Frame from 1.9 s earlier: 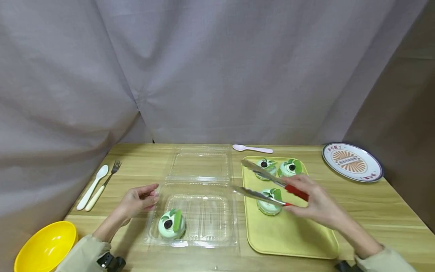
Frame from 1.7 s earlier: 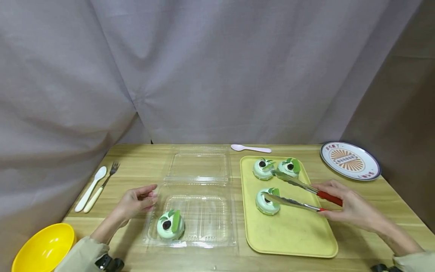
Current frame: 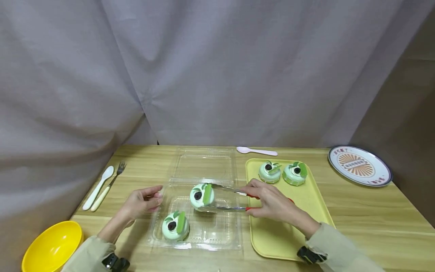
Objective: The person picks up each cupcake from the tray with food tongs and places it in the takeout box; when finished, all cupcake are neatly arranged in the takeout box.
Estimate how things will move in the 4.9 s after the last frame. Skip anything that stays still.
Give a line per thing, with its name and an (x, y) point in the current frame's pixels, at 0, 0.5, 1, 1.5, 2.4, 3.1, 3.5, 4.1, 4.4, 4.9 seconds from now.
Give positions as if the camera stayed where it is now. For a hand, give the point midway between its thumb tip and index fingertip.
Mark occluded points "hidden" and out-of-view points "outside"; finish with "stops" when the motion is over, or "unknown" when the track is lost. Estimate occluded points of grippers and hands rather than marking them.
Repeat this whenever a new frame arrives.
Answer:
metal tongs with red handles: (246, 202) (234, 203) (232, 203) (230, 204) (230, 203) (256, 192) (342, 180) (341, 189) (339, 188) (342, 191)
green frosted cupcake: (202, 196) (194, 200) (194, 202) (192, 203) stops
right hand: (250, 199) (239, 200) (238, 201) (234, 202) (235, 201) (263, 189) (345, 180) (346, 188) (343, 187) (348, 191)

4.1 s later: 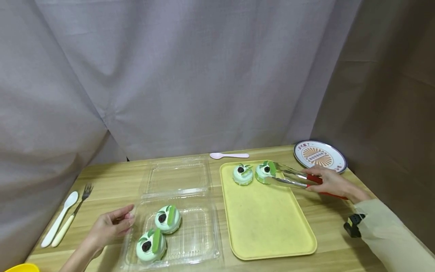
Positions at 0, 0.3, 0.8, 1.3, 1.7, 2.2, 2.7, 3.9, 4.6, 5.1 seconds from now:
metal tongs with red handles: (307, 181) (304, 181) (308, 183) (285, 198) (242, 219) (228, 228) (223, 230) (225, 231) (229, 217) (226, 223)
green frosted cupcake: (266, 172) (266, 172) (269, 173) (240, 184) (194, 220) (184, 236) (184, 239) stops
right hand: (310, 180) (308, 179) (312, 182) (287, 197) (244, 218) (232, 226) (230, 228) (231, 230) (232, 218) (229, 223)

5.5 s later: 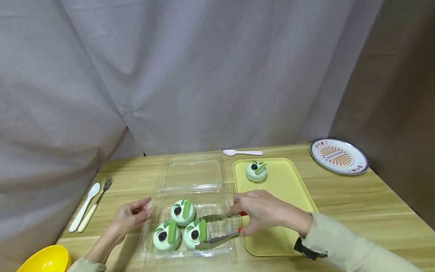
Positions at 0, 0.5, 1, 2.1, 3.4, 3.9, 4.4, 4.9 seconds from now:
metal tongs with red handles: (239, 223) (270, 186) (298, 183) (295, 178) (247, 191) (240, 192) (238, 191) (238, 189)
green frosted cupcake: (256, 172) (256, 172) (256, 172) (256, 171) (206, 205) stops
right hand: (243, 222) (273, 187) (300, 181) (296, 177) (252, 192) (247, 192) stops

